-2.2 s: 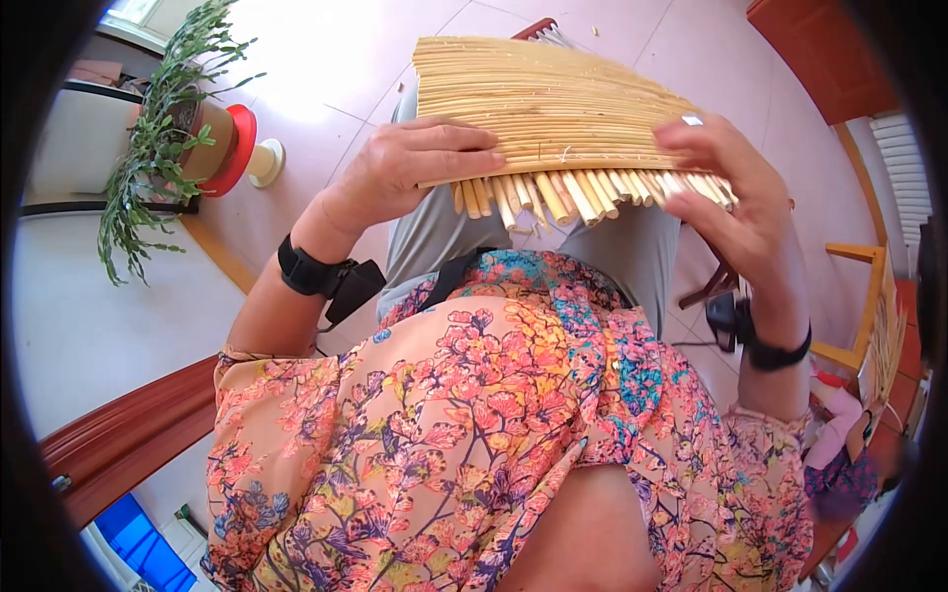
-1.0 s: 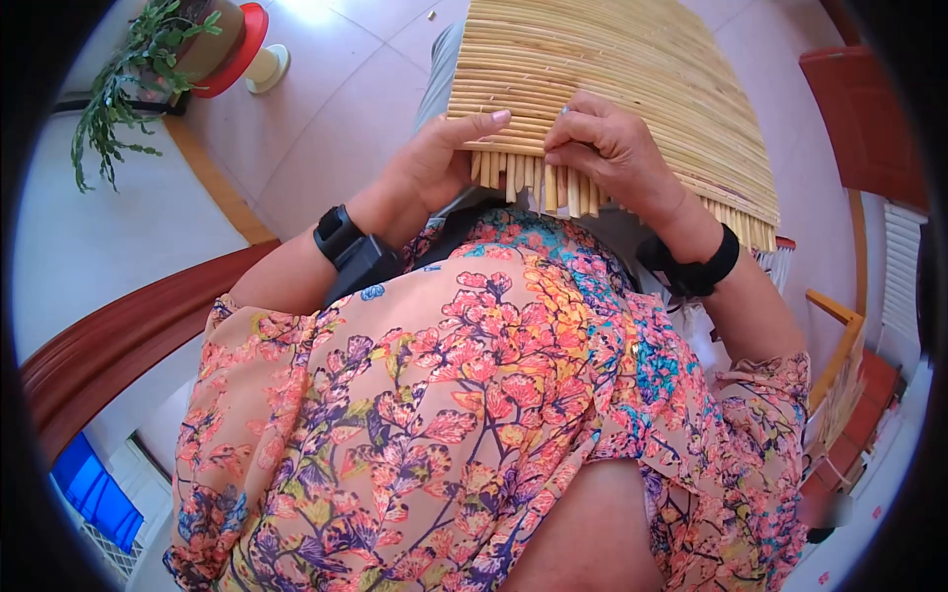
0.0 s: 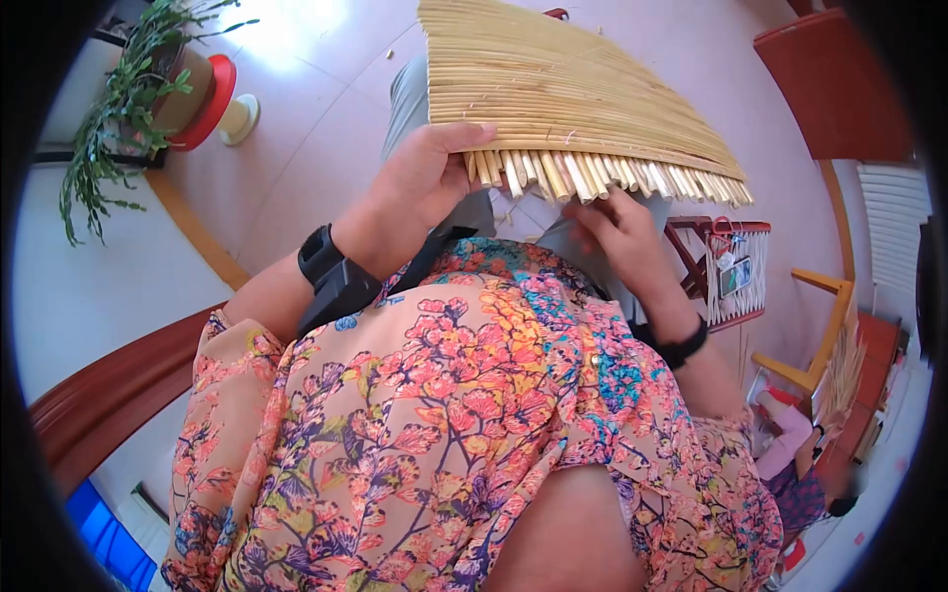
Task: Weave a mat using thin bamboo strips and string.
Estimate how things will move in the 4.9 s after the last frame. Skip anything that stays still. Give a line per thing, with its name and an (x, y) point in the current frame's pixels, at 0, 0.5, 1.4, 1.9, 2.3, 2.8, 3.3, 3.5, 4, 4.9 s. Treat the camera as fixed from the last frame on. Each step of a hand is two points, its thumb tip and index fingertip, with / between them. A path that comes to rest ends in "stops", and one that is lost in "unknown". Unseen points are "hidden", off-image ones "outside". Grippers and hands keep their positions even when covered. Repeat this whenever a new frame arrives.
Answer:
woven bamboo strip mat: (563, 107) (596, 91) (647, 133) (676, 144) (664, 136) (658, 129) (648, 126) (648, 126) (625, 136) (503, 106)
left hand: (489, 123)/(504, 110) (506, 119)/(530, 108) (653, 293)/(631, 310) (679, 213)/(693, 189) (687, 229)/(688, 204) (678, 229)/(674, 211) (674, 232)/(671, 216) (667, 234)/(670, 205) (560, 217)/(609, 202) (450, 157)/(481, 134)
right hand: (570, 196)/(563, 188) (587, 135)/(573, 125) (689, 211)/(696, 187) (715, 271)/(700, 211) (703, 222)/(691, 205) (683, 232)/(675, 214) (684, 233)/(672, 212) (692, 237)/(671, 212) (680, 260)/(629, 219) (529, 147)/(533, 138)

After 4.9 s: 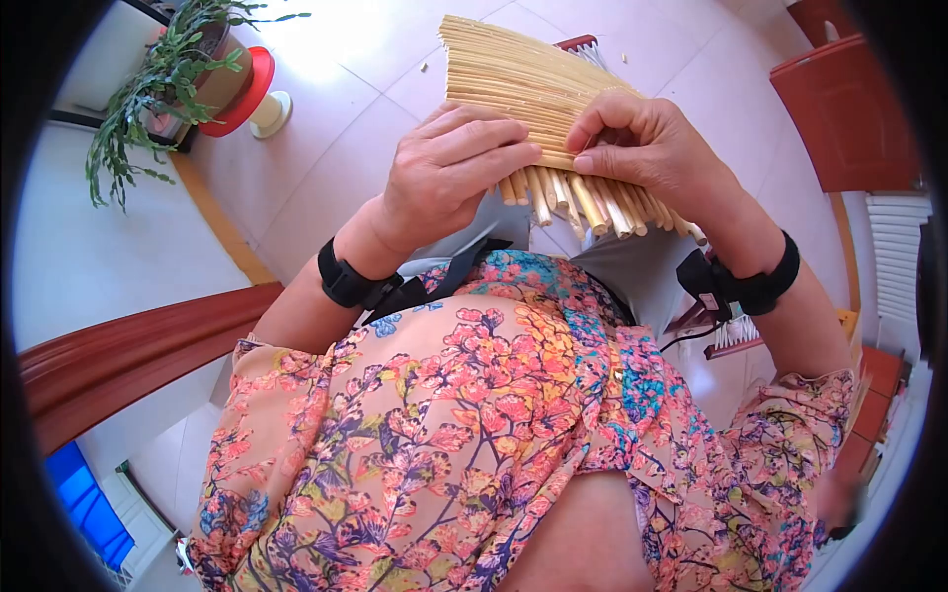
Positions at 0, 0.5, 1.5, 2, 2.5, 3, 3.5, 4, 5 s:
woven bamboo strip mat: (555, 118) (575, 122) (586, 129) (583, 108) (591, 106) (585, 115) (586, 136) (588, 136) (600, 124)
needle threaded with white string: hidden hidden (619, 107) (586, 123) (591, 118) (682, 97) (739, 131) (737, 121) (648, 129)
left hand: (500, 161)/(533, 142) (524, 176)/(546, 152) (521, 167)/(551, 139) (526, 179)/(553, 145) (535, 176)/(555, 151) (529, 174)/(568, 146) (522, 194)/(555, 171) (525, 192)/(557, 173) (530, 180)/(558, 145)
right hand: (576, 160)/(579, 152) (585, 149)/(595, 143) (723, 29)/(710, 40) (578, 152)/(586, 148) (584, 139)/(595, 138) outside/(791, 2) unknown

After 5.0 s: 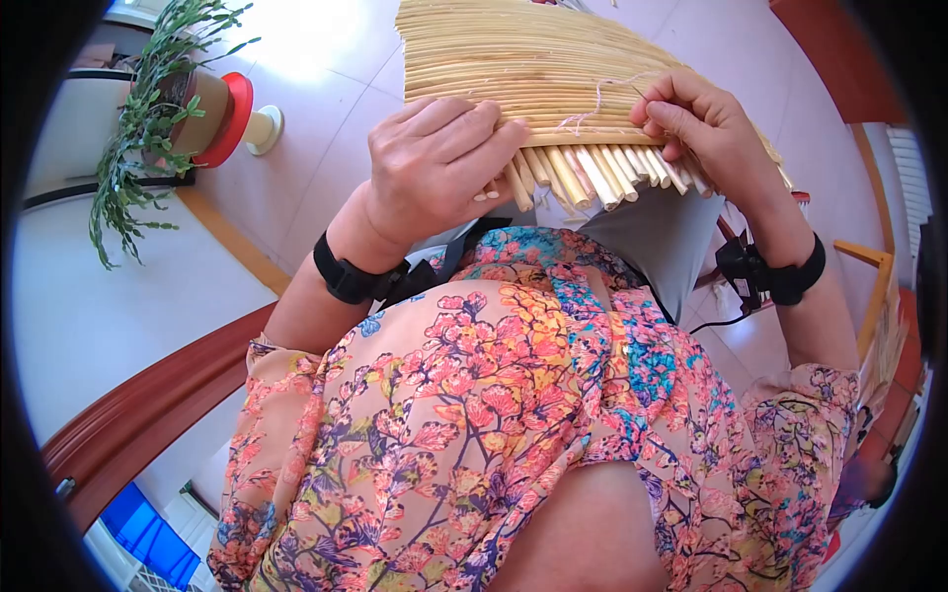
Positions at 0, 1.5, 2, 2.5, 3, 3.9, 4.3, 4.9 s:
woven bamboo strip mat: (563, 92) (554, 85) (537, 97) (529, 97) (526, 101) (521, 112) (560, 100) (620, 21)
needle threaded with white string: (622, 84) (600, 96) (588, 118) (576, 128) (569, 130) (558, 146) (552, 61) hidden
left hand: (501, 165)/(519, 124) (522, 166)/(537, 118) (509, 189)/(525, 139) (501, 192)/(521, 138) (502, 194)/(520, 142) (497, 196)/(513, 156) (467, 111)/(478, 65) outside
right hand: (652, 105)/(647, 111) (657, 80)/(624, 60) (647, 101)/(608, 83) (633, 119)/(598, 95) (626, 123)/(589, 94) (602, 133)/(578, 112) (592, 40)/(567, 31) outside

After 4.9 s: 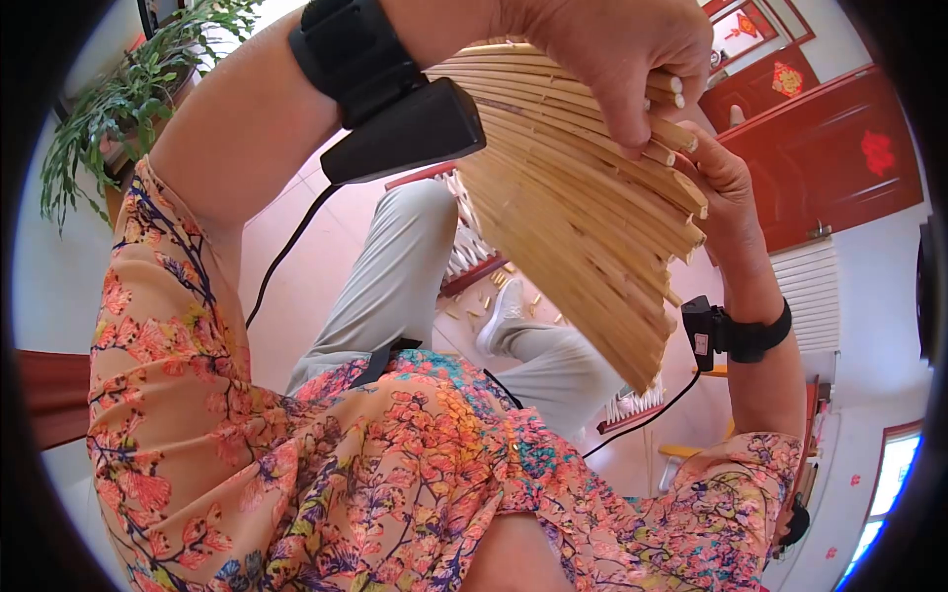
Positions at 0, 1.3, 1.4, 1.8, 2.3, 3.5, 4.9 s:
woven bamboo strip mat: (578, 192) (618, 209) (616, 205) (612, 221) (606, 222) stops
left hand: (636, 130)/(612, 87) (668, 128)/(764, 29) (667, 135)/(760, 12) (656, 147)/(736, 9) (654, 156)/(729, 11) (647, 141)/(727, 3) (645, 150)/(727, 10)
right hand: (654, 146)/(645, 145) (723, 165)/(712, 131) (720, 162)/(709, 133) (711, 173)/(698, 152) (709, 190)/(697, 157) (706, 189)/(695, 156) (699, 187)/(689, 159)

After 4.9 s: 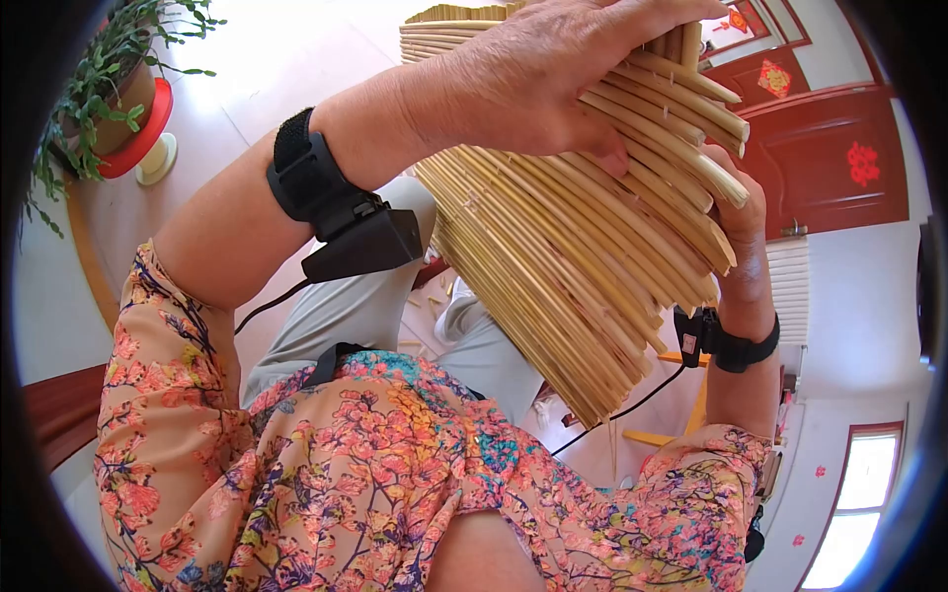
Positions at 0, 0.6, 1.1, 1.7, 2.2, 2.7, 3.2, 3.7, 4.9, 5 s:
woven bamboo strip mat: (575, 219) (577, 221) (587, 220) (586, 214) (590, 210) (587, 207) (574, 204) (555, 197) (567, 202) (569, 204)
left hand: (620, 137)/(726, 1) (616, 127)/(734, 6) (625, 119)/outside (628, 144)/(746, 8) (629, 141)/(728, 1) (637, 138)/(737, 12) (634, 146)/(730, 30) (634, 141)/(721, 38) (665, 183)/(649, 141) (667, 173)/(649, 140)
right hand: (673, 178)/(665, 148) (675, 190)/(664, 162) (667, 210)/(673, 158) (676, 189)/(674, 162) (672, 184)/(679, 160) (736, 222)/(675, 149) (672, 176)/(654, 164) (674, 175)/(657, 161) (691, 164)/(665, 141) (699, 162)/(670, 137)

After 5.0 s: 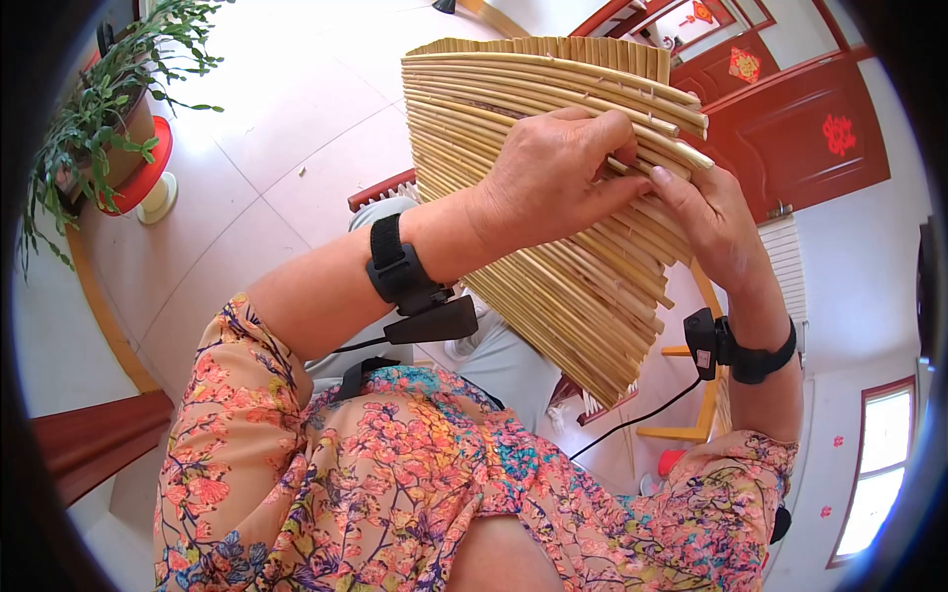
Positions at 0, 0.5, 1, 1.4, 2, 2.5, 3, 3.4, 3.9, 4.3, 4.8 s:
woven bamboo strip mat: (555, 215) (552, 217) (553, 221) (551, 218) (549, 216) (542, 202) (568, 193) (581, 178) (592, 107) (505, 147) (505, 137)
red folding stool with white webbing: (397, 200) (397, 200) (397, 200) (397, 200) (397, 200) (397, 200) (397, 200) (397, 200) (397, 200) (397, 200) (496, 272)
left hand: (637, 178)/(617, 152) (637, 159)/(624, 152) (641, 162)/(626, 157) (633, 167)/(619, 158) (618, 160)/(611, 154) (624, 149)/(608, 142) (595, 145)/(581, 99) (579, 114)/(594, 76) (558, 30)/(547, 13) (427, 83)/(422, 70) (417, 119)/(409, 96)
right hand: (662, 165)/(637, 146) (660, 156)/(641, 141) (661, 163)/(638, 160) (657, 163)/(637, 159) (658, 160)/(649, 122) (643, 153)/(637, 109) (647, 154)/(642, 119) (651, 160)/(649, 134) (647, 228)/(664, 202) (528, 282)/(531, 261) (514, 273)/(522, 238)

